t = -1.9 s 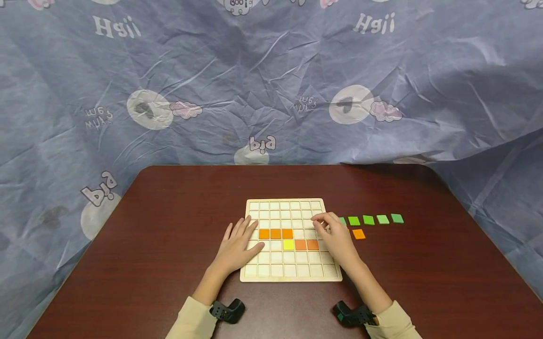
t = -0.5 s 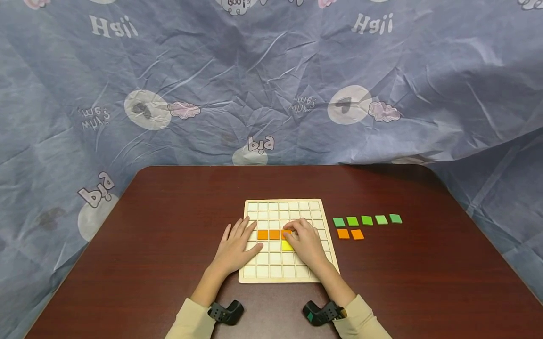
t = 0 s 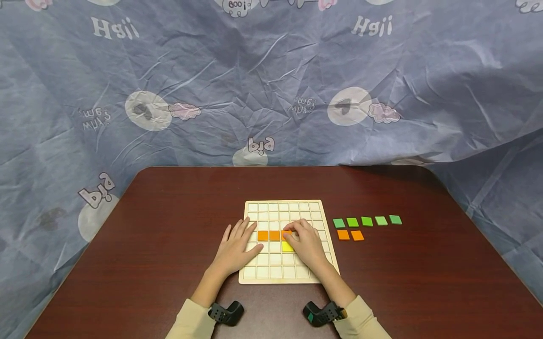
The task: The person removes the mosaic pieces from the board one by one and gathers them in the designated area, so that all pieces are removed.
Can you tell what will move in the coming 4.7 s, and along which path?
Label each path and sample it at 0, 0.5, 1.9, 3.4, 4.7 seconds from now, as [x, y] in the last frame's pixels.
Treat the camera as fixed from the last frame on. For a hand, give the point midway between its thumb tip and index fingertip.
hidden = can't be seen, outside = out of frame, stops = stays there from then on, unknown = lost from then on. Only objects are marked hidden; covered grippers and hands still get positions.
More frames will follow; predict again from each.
orange square mosaic tile: [287, 234] [287, 233] [311, 225] [371, 231] [370, 233]
right hand: [289, 233] [289, 233] [315, 225] [376, 228] [375, 230]

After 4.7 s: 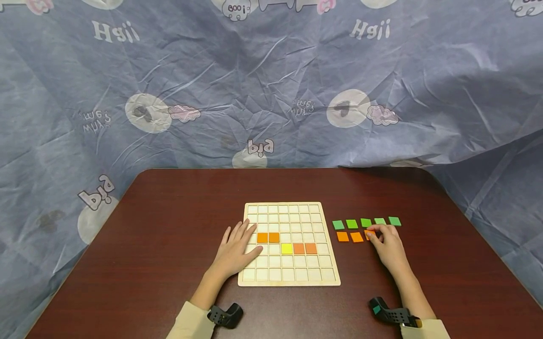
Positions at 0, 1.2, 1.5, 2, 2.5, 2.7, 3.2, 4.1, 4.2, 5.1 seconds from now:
right hand: [374, 231] [378, 229] [380, 226] [371, 225] [335, 229] [318, 229] [284, 231] [277, 234] stops

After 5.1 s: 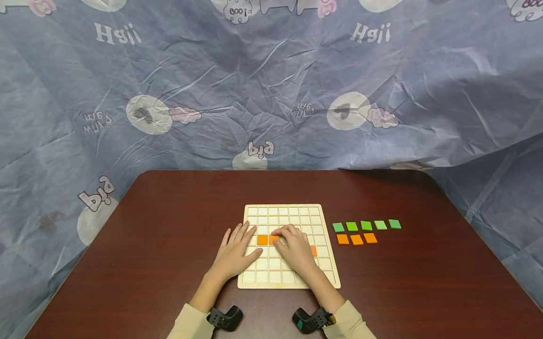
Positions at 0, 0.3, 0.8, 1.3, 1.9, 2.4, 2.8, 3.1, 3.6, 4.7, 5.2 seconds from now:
orange square mosaic tile: [274, 239] [274, 239] [274, 239] [274, 239] [274, 239] [274, 239] [275, 240] [274, 240] [287, 229] [382, 223] [387, 233]
right hand: [277, 238] [277, 238] [277, 238] [277, 238] [277, 239] [278, 239] [278, 241] [278, 241] [292, 229] [387, 220] [392, 229]

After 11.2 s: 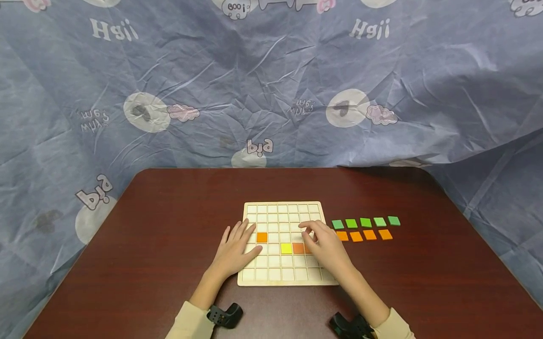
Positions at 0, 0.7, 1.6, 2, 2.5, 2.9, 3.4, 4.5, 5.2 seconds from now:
orange square mosaic tile: [262, 237] [262, 237] [262, 237] [262, 237] [262, 237] [261, 237] [262, 237] [278, 232] [338, 224]
right hand: [307, 231] [279, 231] [268, 232] [267, 234] [266, 236] [266, 236] [266, 237] [282, 232] [344, 223]

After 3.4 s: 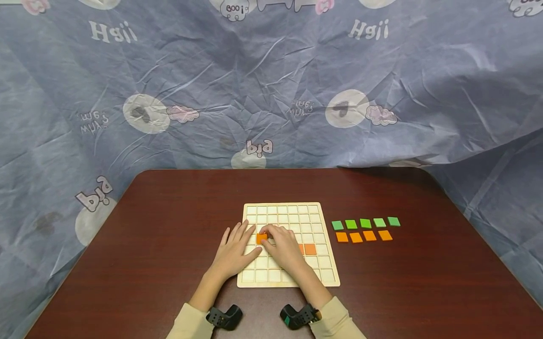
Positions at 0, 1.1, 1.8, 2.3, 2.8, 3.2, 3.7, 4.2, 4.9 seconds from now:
orange square mosaic tile: [261, 238] [278, 234] [338, 225] [375, 224] [401, 231] [401, 233] stops
right hand: [266, 238] [281, 233] [344, 224] [381, 220] [409, 226] stops

